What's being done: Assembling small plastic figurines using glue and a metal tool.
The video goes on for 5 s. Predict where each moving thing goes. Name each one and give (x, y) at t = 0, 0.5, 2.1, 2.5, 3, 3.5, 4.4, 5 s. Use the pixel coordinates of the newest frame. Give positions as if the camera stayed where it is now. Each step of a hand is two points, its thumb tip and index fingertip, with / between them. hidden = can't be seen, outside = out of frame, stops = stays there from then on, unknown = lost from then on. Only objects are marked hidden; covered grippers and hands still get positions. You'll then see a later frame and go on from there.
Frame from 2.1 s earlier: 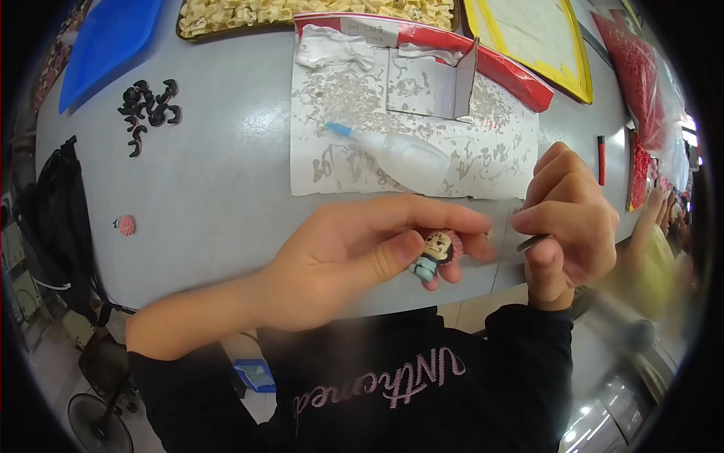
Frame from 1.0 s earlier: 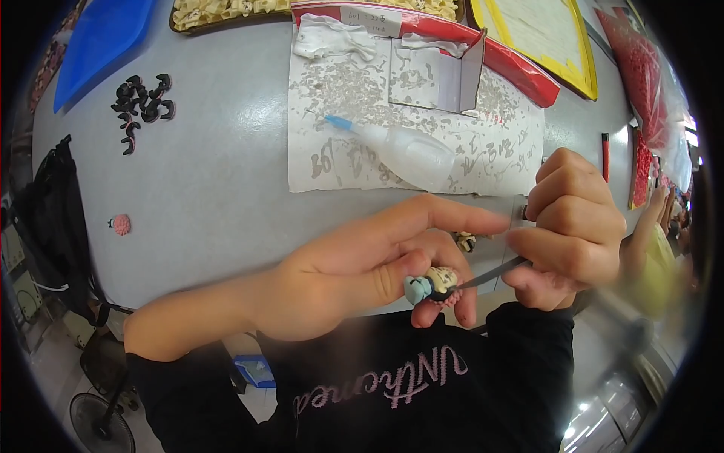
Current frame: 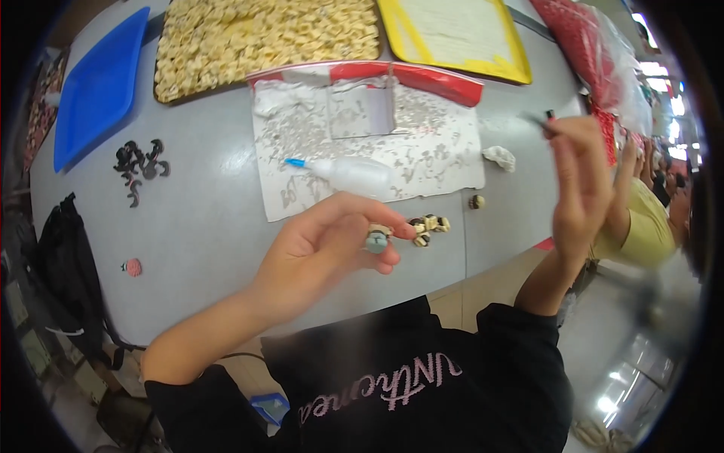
small figurine with pink hair and teal body: (378, 238) (305, 181) (351, 251) stops
metal craft knife with yellow handle: (541, 122) (493, 167) stops
clear glue bottle with blue nozzle: (348, 176) (348, 176) (454, 163) (441, 179) (428, 182) (409, 189) (430, 212) (434, 211)
left hand: (364, 221)/(394, 225) (299, 220)/(353, 142) (355, 260)/(341, 227) (351, 261)/(339, 227) (354, 260)/(339, 220) (355, 259)/(336, 218) unknown
right hand: (557, 143)/(551, 129) (514, 184)/(535, 160) (506, 147)/(465, 108) (494, 176)/(462, 129) (481, 187)/(446, 127) (455, 207)/(424, 126) (496, 251)/(465, 150) (502, 265)/(473, 159)

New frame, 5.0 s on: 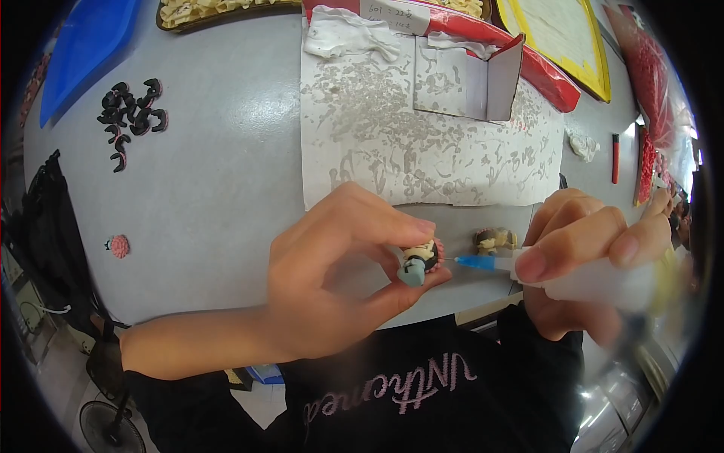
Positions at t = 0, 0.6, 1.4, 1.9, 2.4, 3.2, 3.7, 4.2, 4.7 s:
clear glue bottle with blue nozzle: (580, 280) (583, 271) (586, 274) (588, 276) (588, 273) (590, 276) (588, 279) (586, 283) (651, 183)
right hand: (615, 356)/(636, 231) (594, 378)/(630, 243) (567, 337)/(632, 210) (553, 297)/(629, 220) (558, 329)/(633, 217) (568, 332)/(634, 207) (525, 379)/(615, 257) (558, 358)/(630, 253) (690, 219)/(658, 133)

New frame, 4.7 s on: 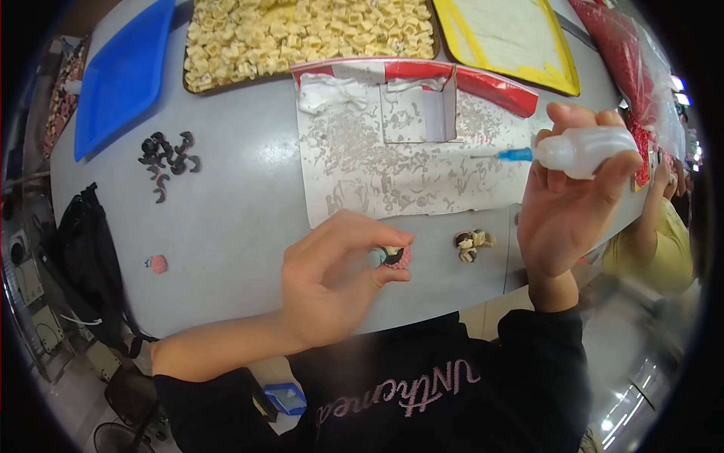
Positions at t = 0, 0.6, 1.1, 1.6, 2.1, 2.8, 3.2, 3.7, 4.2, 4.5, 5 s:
small figurine with pink hair and teal body: (393, 256) (371, 226) (341, 207) (343, 285) (371, 330) (371, 323) (369, 324) (386, 310) (392, 313) (391, 316) (384, 315)
clear glue bottle with blue nozzle: (579, 152) (600, 178) (584, 187) (576, 190) (565, 193) stops
small crumpled white tissue: (554, 143) (554, 143) (554, 143) (546, 132) (558, 168) (568, 179) (568, 183) (451, 309) (402, 323) (444, 311) (419, 317)
left hand: (401, 270)/(397, 240) (393, 247)/(392, 220) (368, 234)/(360, 173) (361, 310)/(361, 248) (369, 345)/(397, 307) (370, 341)/(396, 297) (369, 335)/(390, 318) (394, 326)/(400, 280) (403, 329)/(395, 280) (395, 333)/(393, 285) (386, 329)/(387, 296)
right hand: (645, 172)/(592, 105) (586, 175)/(605, 169) (577, 189)/(591, 188) (558, 150)/(562, 133) (554, 179)/(563, 168) (561, 186)/(573, 171) (566, 192)/(573, 174) (451, 304)/(455, 296) (428, 323)/(418, 326) (455, 322)/(464, 305) (451, 319)/(438, 318)

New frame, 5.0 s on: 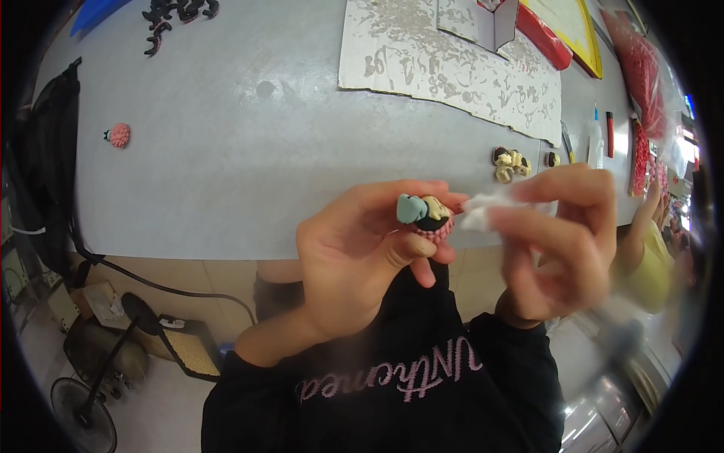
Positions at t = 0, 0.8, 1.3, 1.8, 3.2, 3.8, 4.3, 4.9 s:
small figurine with pink hair and teal body: (427, 214) (444, 216) (438, 205) (412, 199) (419, 213) (419, 220) (411, 212) (432, 225)
small crumpled white tissue: (483, 212) (487, 193) (483, 199) (490, 194) (429, 230) (493, 231) (414, 232) (501, 235)
left hand: (425, 237)/(435, 185) (444, 231)/(445, 174) (425, 226)/(445, 169) (352, 177)/(427, 178) (384, 162)/(403, 234) (374, 161)/(402, 229) (375, 161)/(398, 228) (395, 161)/(425, 229)
right hand: (512, 228)/(510, 213) (504, 211)/(514, 189) (499, 224)/(512, 196) (500, 221)/(515, 188) (426, 245)/(441, 236) (475, 254)/(496, 230) (417, 243)/(430, 236) (477, 272)/(497, 233)

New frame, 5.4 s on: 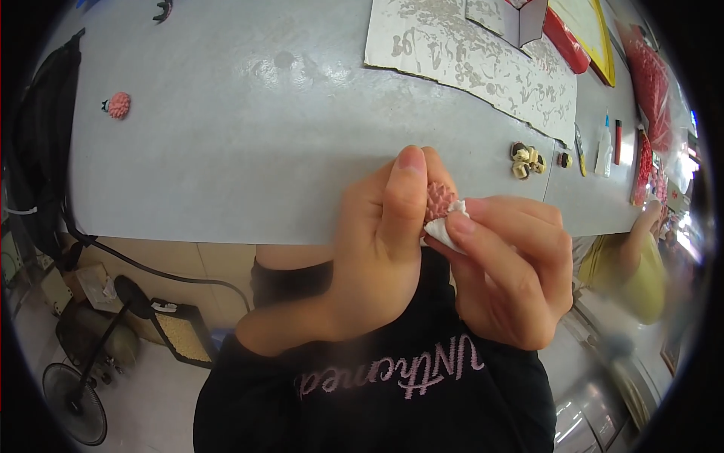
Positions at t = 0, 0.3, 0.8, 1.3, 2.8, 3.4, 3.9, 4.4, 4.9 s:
small figurine with pink hair and teal body: (440, 203) (454, 219) (452, 227) (453, 239) (477, 195) (465, 200) (462, 198) (476, 222) (473, 225)
small crumpled white tissue: (445, 228) (464, 248) (524, 203) (513, 231) (515, 251) (507, 250) (505, 246) (512, 249) (515, 247)
left hand: (406, 143)/(430, 222) (425, 166)/(446, 235) (429, 147)/(456, 237) (445, 129)/(463, 243) (465, 219)/(497, 183) (459, 218)/(480, 184) (458, 217)/(475, 185) (456, 250)/(489, 211) (460, 256)/(496, 211)
right hand: (436, 232)/(464, 220) (466, 243)/(479, 227) (543, 226)/(527, 191) (472, 247)/(481, 209) (458, 213)/(504, 197) (441, 217)/(490, 198) (433, 223)/(488, 198) (444, 244)/(501, 202) (454, 239)/(494, 201)

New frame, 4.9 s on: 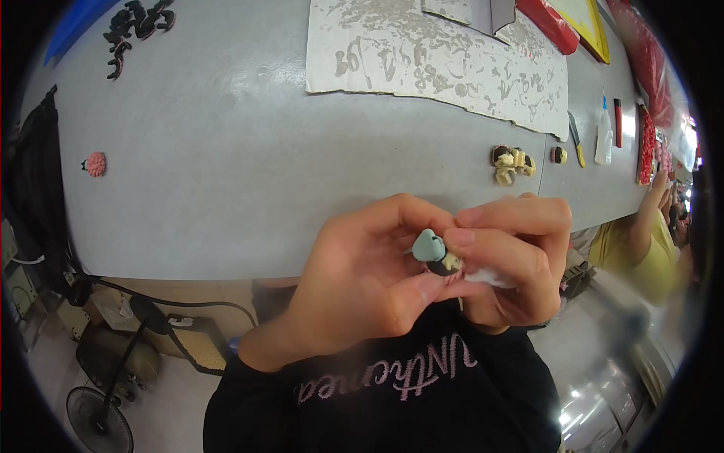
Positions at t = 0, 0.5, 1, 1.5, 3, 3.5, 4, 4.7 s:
small figurine with pink hair and teal body: (438, 256) (428, 234) (423, 227) (423, 237) (460, 247) (450, 239) (447, 231) (425, 223)
small crumpled white tissue: (486, 277) (478, 263) (471, 254) (475, 254) (479, 254) (475, 248) (459, 264) hidden
left hand: (425, 288)/(462, 240) (422, 257)/(444, 224) (419, 248)/(438, 214) (422, 257)/(431, 231) (456, 260)/(472, 215) (455, 255)/(466, 215) (451, 255)/(465, 207) (433, 242)/(437, 185)
right hand: (422, 267)/(457, 232) (413, 257)/(446, 212) (407, 257)/(440, 203) (409, 266)/(439, 210) (481, 270)/(498, 265) (482, 258)/(503, 251) (472, 266)/(502, 268) (600, 155)/(603, 146)

